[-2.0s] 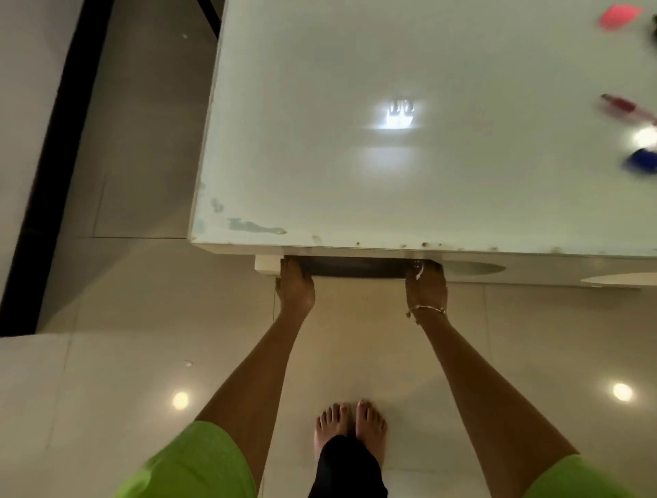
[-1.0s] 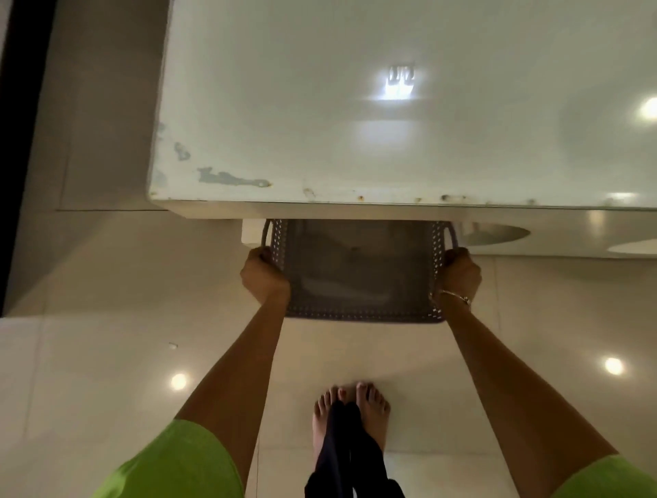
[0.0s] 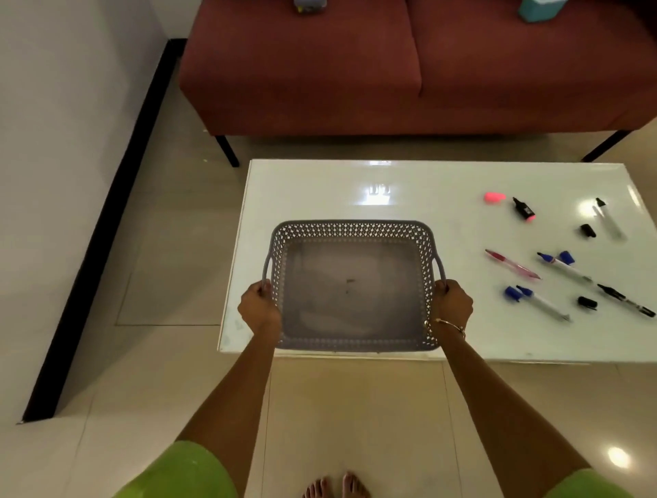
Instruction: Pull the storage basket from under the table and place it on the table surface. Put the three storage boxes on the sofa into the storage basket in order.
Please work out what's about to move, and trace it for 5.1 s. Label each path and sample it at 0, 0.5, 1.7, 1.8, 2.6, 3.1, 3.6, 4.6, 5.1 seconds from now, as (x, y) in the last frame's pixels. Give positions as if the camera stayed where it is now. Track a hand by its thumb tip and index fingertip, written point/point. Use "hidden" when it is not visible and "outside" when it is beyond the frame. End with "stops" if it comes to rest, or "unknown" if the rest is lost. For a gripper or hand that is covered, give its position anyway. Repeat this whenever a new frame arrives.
gray perforated basket: (352, 284) (345, 268) (351, 322) stops
blue square box: (310, 5) (310, 5) (310, 5) (310, 5) (310, 5) (310, 5) outside (376, 117) (315, 209)
left hand: (263, 284)/(267, 283) (264, 264)/(257, 260) (97, 176)/(80, 144) (99, 153)/(85, 122) outside outside outside (354, 113)/(385, 100) (323, 188)/(355, 182)
right hand: (446, 285)/(438, 286) (421, 263)/(428, 261) (113, 177)/(149, 154) (115, 153)/(151, 132) outside outside outside (353, 122)/(390, 147) (307, 208)/(326, 244)

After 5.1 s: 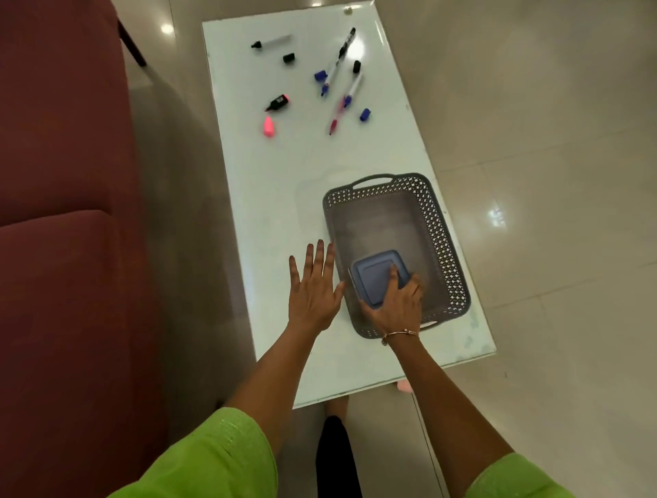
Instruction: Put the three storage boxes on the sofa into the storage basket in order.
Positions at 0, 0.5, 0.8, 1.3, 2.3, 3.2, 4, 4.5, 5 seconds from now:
blue square box: (380, 277) (376, 289) (370, 282) (379, 295) stops
teal box with white lid: outside outside outside outside outside (30, 91) (373, 215) (427, 264) (428, 268)
left hand: (346, 278)/(329, 244) (327, 288)/(314, 255) (303, 283)/(285, 249) (103, 253)/(75, 219) outside outside (316, 227)/(300, 189) (373, 280)/(356, 250) (389, 286)/(372, 254)
right hand: (359, 297)/(396, 264) (354, 312)/(392, 280) (346, 283)/(376, 265) (139, 240)/(177, 207) outside outside/(2, 51) (348, 243)/(386, 194) (412, 287)/(442, 254) (415, 291)/(446, 258)

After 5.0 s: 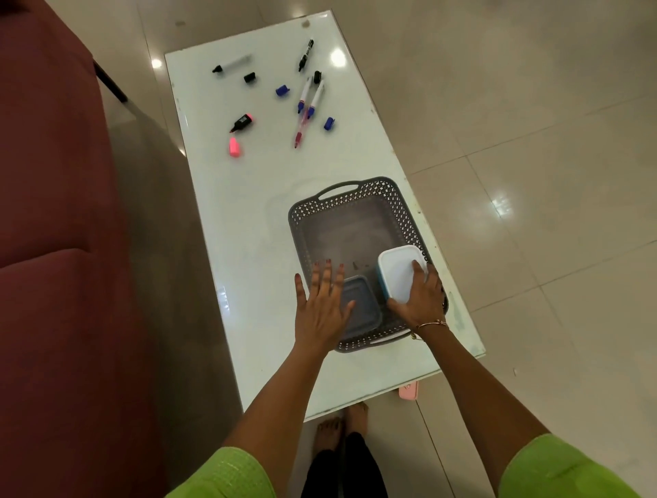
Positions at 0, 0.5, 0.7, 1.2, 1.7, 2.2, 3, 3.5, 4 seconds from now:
small pink box: (409, 391) (409, 391) (409, 391) (411, 389) (412, 388) (423, 387) (473, 254) (334, 257) (323, 268)
left hand: (353, 298)/(336, 266) (352, 303)/(335, 271) (363, 310)/(347, 276) (481, 439)/(475, 395) (404, 405)/(411, 376) (409, 405)/(410, 379) (432, 283)/(419, 249) (317, 268)/(296, 246) (319, 279)/(298, 253)
right hand: (388, 299)/(417, 262) (385, 308)/(413, 270) (388, 311)/(420, 273) (477, 401)/(512, 381) (404, 397)/(428, 388) (414, 398)/(439, 387) (475, 281)/(488, 233) (349, 266)/(339, 241) (338, 263)/(325, 249)

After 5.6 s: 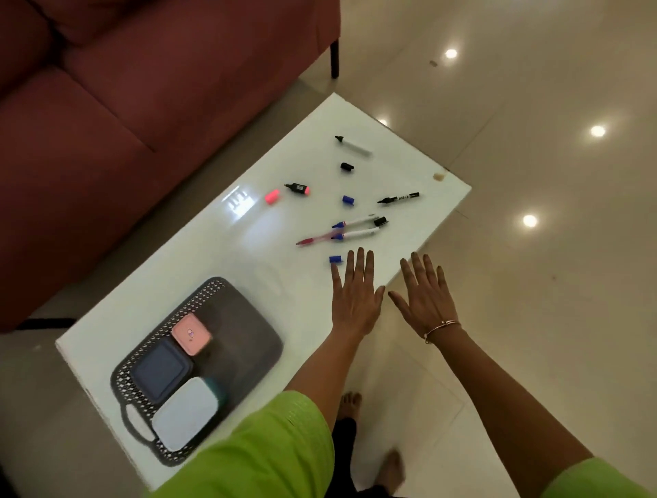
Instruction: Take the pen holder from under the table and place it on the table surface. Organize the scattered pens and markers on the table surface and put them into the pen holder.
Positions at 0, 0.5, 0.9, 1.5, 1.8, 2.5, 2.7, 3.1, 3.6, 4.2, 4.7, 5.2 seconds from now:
mauve divided pen holder: hidden hidden hidden (406, 247) (428, 246) (488, 220) (419, 234) (299, 270) (280, 268) stops
pink pen: (316, 238) (316, 238) (316, 238) (316, 238) (316, 238) (316, 238) (316, 238) (316, 238) (316, 238) (306, 243) (281, 224) (277, 237)
left hand: (381, 285)/(367, 252) (434, 258)/(418, 247) (446, 258)/(426, 257) (389, 259)/(391, 253) (417, 256)/(418, 259) (481, 247)/(475, 248) (410, 265)/(404, 266) (293, 308)/(296, 305) (265, 293)/(267, 299) (273, 270)/(247, 265) (257, 272)/(227, 272) (265, 270)/(238, 274)
right hand: (392, 285)/(406, 261) (450, 247)/(447, 234) (459, 240)/(457, 235) (408, 236)/(407, 237) (440, 243)/(440, 242) (509, 207)/(509, 213) (443, 223)/(444, 226) (323, 258)/(327, 259) (299, 250)/(308, 253) (308, 239)/(311, 236) (277, 220)/(279, 218) (276, 235)/(275, 233)

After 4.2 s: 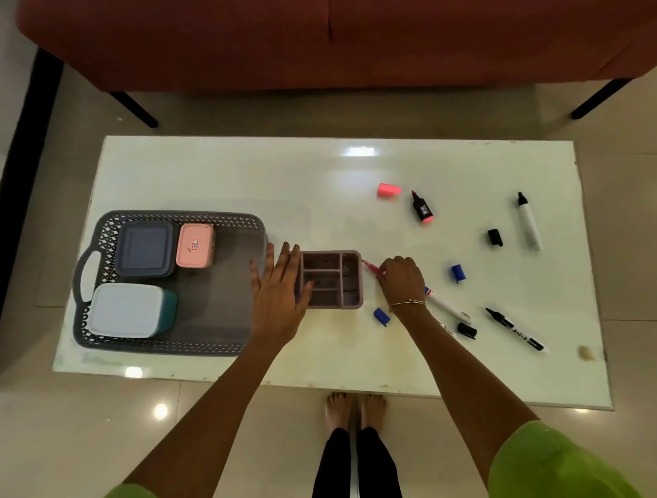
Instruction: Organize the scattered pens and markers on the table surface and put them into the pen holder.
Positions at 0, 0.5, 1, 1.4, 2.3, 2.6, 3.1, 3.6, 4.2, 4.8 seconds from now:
pink pen: (374, 269) (367, 245) (350, 248) (345, 251) stops
blue-tipped white marker: (443, 327) (443, 327) (443, 327) (443, 327) (419, 327) (423, 320) (424, 315) (420, 312) (389, 271) (355, 279)
blue marker cap: (381, 316) (381, 316) (381, 316) (381, 316) (386, 312) (397, 313) (398, 310) (399, 309) (415, 265) (358, 273)
left hand: (312, 280)/(295, 245) (292, 273)/(267, 238) (300, 284)/(277, 250) (356, 309)/(339, 269) (386, 318)/(384, 300) (397, 318)/(398, 299) (401, 312)/(401, 300) (401, 309)/(401, 297) (321, 293)/(315, 261) (319, 300)/(311, 271)
right hand: (379, 269)/(385, 268) (368, 238)/(371, 238) (351, 247)/(353, 243) (378, 266)/(384, 257) (420, 331)/(420, 325) (426, 324)/(422, 313) (424, 315)/(420, 308) (417, 310)/(416, 309) (389, 275)/(395, 263) (354, 278)/(363, 279)

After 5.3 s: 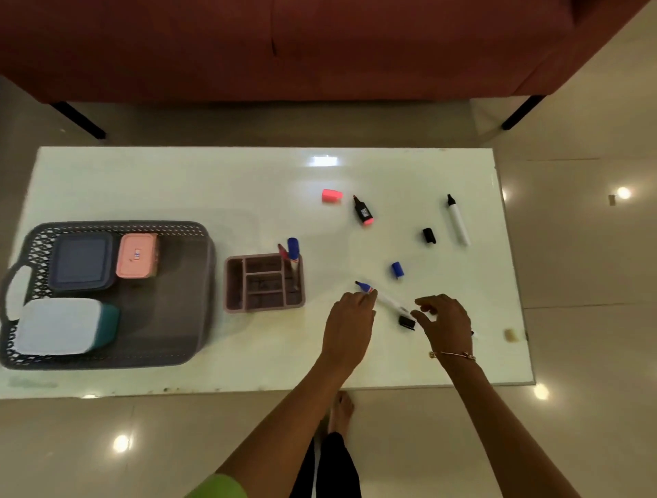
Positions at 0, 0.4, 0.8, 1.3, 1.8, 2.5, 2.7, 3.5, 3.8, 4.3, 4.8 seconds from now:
black labeled marker: (429, 309) (452, 309) (451, 312) (447, 315) (424, 313) (361, 280) (313, 268) (292, 278) stops
black marker cap: (407, 322) (407, 322) (411, 330) (403, 305) (397, 309) (358, 256) (328, 256) (287, 261) stops
blue-tipped white marker: (383, 298) (383, 298) (383, 298) (383, 298) (383, 298) (383, 298) (383, 298) (383, 298) (380, 282) (380, 272) (375, 267)
blue marker cap: (397, 269) (397, 269) (397, 269) (397, 269) (397, 269) (397, 269) (397, 269) (396, 268) (395, 268) (408, 247) (395, 239)
left hand: (372, 328)/(373, 302) (387, 347)/(398, 320) (396, 349)/(401, 335) (401, 312)/(403, 301) (387, 322)/(394, 310) (301, 300)/(300, 268) (262, 298)/(259, 270) (342, 294)/(342, 280) (387, 276)/(371, 288) (382, 272)/(376, 275) (381, 264)/(377, 258)
right hand: (414, 315)/(417, 305) (437, 324)/(441, 313) (443, 324)/(445, 317) (438, 323)/(436, 320) (414, 319)/(412, 312) (354, 281)/(358, 264) (306, 270)/(313, 258) (379, 279)/(384, 273) (393, 268)/(404, 258) (403, 251)/(409, 242) (393, 239)/(392, 230)

